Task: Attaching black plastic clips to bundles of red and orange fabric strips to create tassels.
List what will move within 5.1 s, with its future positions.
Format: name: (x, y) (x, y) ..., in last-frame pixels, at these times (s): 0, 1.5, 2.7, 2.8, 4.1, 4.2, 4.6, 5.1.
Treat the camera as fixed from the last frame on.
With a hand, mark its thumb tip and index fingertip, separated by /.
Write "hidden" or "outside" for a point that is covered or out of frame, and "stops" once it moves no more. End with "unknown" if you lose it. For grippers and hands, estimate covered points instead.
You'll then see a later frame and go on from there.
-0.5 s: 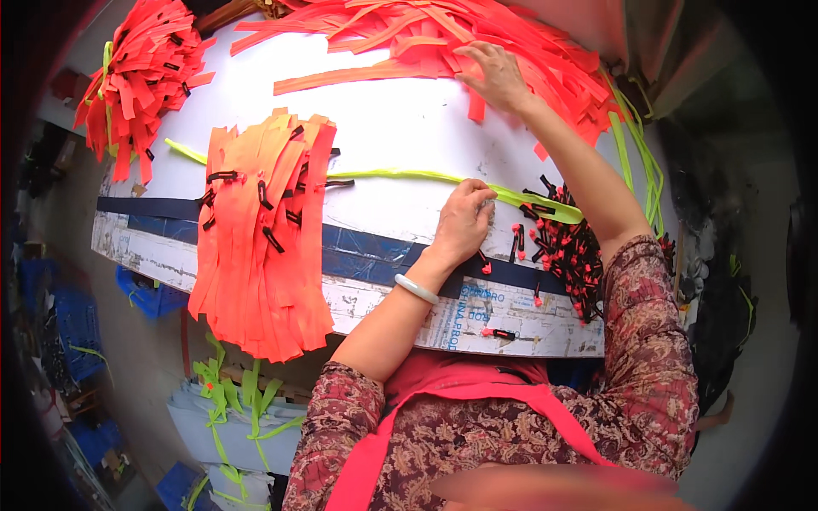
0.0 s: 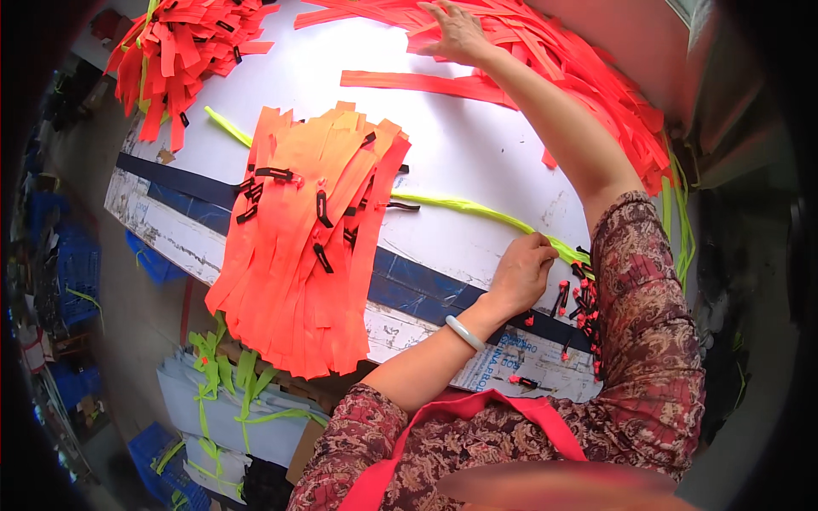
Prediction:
bunch of red-orange fabric strips: (441, 26) (556, 26) (287, 267) (236, 273) (398, 323) (393, 331) (404, 352) (417, 347)
few red-orange fabric strips: hidden hidden hidden hidden hidden (475, 319) (490, 353) (515, 342)
left hand: (548, 260)/(551, 255) (573, 275)/(577, 272) unknown

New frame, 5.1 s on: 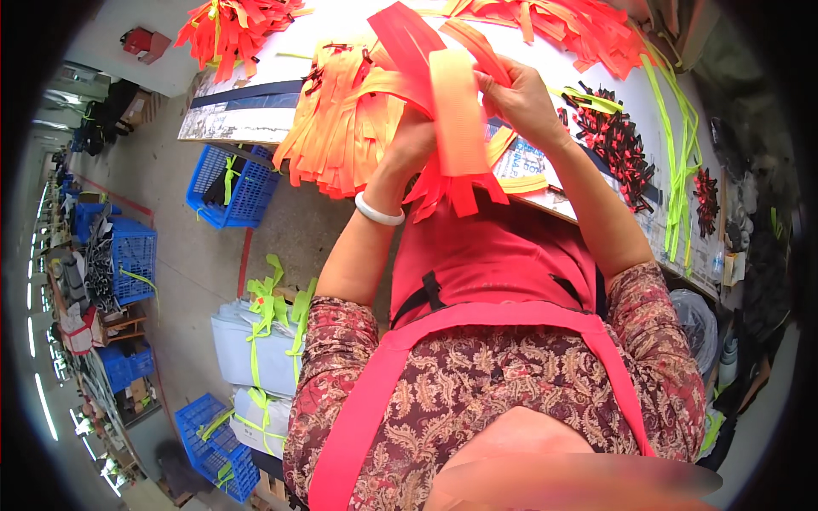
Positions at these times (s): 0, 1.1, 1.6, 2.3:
bunch of red-orange fabric strips: (432, 109) (419, 123) (434, 124) (443, 130)
few red-orange fabric strips: (486, 57) (525, 74) (493, 100) (494, 75)
left hand: (469, 121)/(460, 91) (452, 115)/(459, 111) (470, 139)/(481, 139) (476, 148)/(480, 147)
right hand: (467, 75)/(463, 77) (523, 43)/(506, 45) (461, 108)/(459, 100) (455, 50)/(457, 50)

